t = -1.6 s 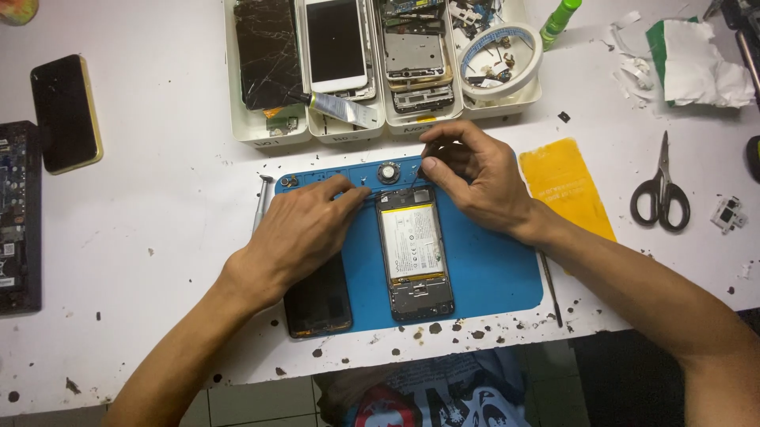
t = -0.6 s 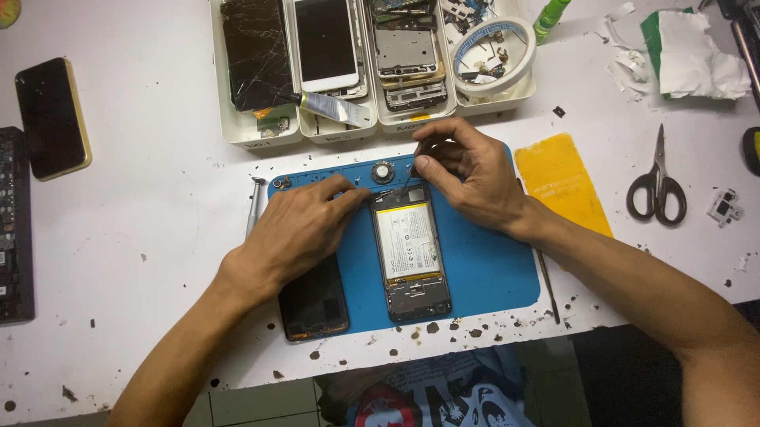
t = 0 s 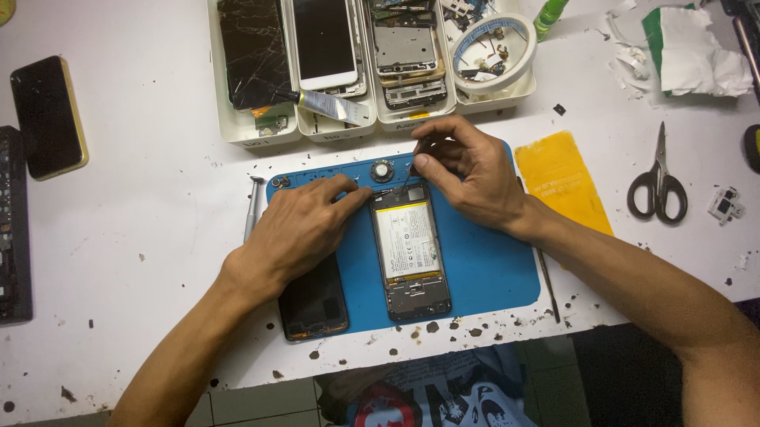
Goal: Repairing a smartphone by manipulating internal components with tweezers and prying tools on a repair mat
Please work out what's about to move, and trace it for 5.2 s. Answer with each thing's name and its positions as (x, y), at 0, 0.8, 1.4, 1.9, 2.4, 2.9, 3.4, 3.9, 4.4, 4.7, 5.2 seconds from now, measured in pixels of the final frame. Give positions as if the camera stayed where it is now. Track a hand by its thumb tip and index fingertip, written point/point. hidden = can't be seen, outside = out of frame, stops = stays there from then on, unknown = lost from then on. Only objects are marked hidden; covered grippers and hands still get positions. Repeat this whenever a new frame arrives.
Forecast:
black tweezers: (375, 195) (375, 194) (375, 194) (376, 194) (375, 195) (376, 192) (376, 192) (376, 191) (375, 191) (350, 183) (275, 185)
small thin precision screwdriver: (414, 166) (410, 166) (408, 168) (401, 176) (393, 183) (437, 202) (418, 171) (401, 179) (413, 163) stops
left hand: (347, 202)/(367, 196) (346, 202)/(366, 194) (347, 201)/(365, 193) (350, 202)/(365, 194) (351, 202)/(364, 196) (352, 202)/(364, 196) (351, 201)/(365, 195) (350, 199)/(364, 194) (351, 201)/(364, 197) (327, 187)/(341, 184) (255, 194)/(268, 188)
right hand: (422, 159)/(415, 136) (421, 159)/(418, 142) (416, 163)/(414, 146) (412, 169)/(404, 155) (397, 176)/(389, 169) (456, 213)/(449, 197) (422, 171)/(414, 163) (411, 169)/(403, 162) (416, 156)/(406, 150) stops

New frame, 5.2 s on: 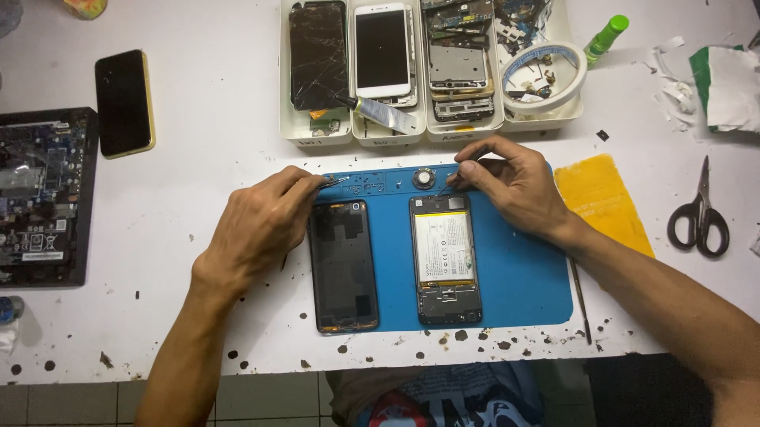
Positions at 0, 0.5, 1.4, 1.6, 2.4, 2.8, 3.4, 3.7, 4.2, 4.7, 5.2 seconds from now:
black tweezers: (329, 183) (333, 191) (335, 195) (336, 195) (334, 198) (334, 197) (329, 197) (328, 195) (332, 197) (323, 193) (365, 240)
left hand: (310, 189)/(323, 185) (312, 199)/(321, 195) (315, 200)/(326, 200) (314, 199)/(326, 199) (313, 202)/(323, 200) (308, 203)/(320, 201) (307, 205)/(315, 204) (305, 200)/(315, 200) (304, 202)/(319, 202) (303, 198)/(312, 198) (347, 240)/(353, 247)

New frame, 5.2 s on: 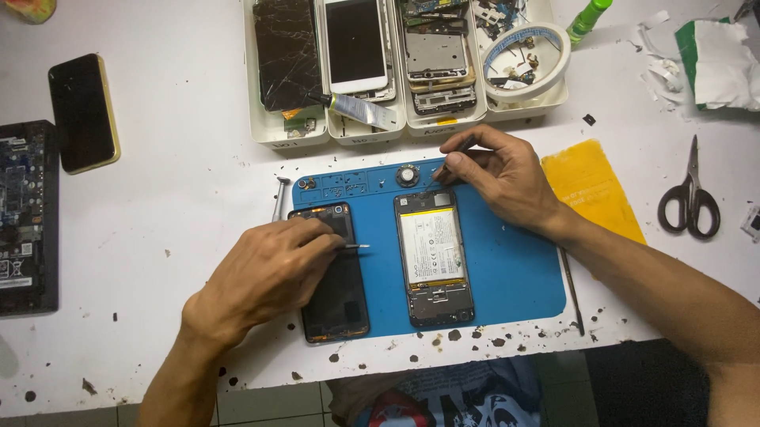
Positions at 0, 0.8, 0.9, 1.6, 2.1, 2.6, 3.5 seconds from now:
black tweezers: (347, 247) (351, 256) (302, 272) stops
small thin precision screwdriver: (445, 165) (461, 147) (461, 145) (440, 176) (414, 177) (431, 178) (437, 171)
left hand: (328, 248)/(335, 254) (342, 255)/(339, 251) (340, 233)/(345, 228) (400, 220)/(405, 192) (399, 211)/(410, 188) (396, 209)/(408, 189) (343, 203)/(402, 192)
right hand: (451, 157)/(443, 149) (478, 123)/(460, 133) (478, 124)/(463, 129) (444, 176)/(432, 176) (430, 178)/(412, 176) (453, 178)/(436, 177) (455, 172)/(441, 171)

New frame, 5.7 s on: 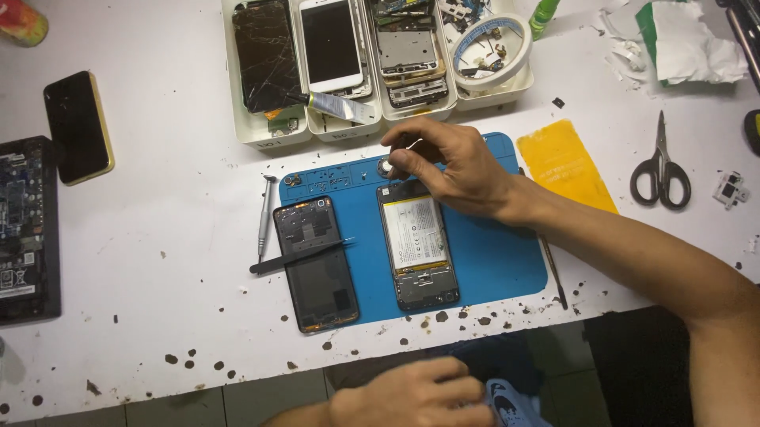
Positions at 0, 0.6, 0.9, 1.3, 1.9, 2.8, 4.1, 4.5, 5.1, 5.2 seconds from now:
left hand: outside/(493, 425) (404, 271)/(398, 261) (404, 271)/(395, 263) (402, 270)/(400, 258) stops
right hand: (395, 151)/(384, 140) (389, 161)/(383, 157) (388, 158)/(382, 155) (388, 160)/(380, 156) (385, 182)/(367, 161) (386, 176)/(366, 166) (385, 186)/(373, 174) (386, 184)/(376, 173) (392, 176)/(377, 176) (390, 177)/(375, 179)

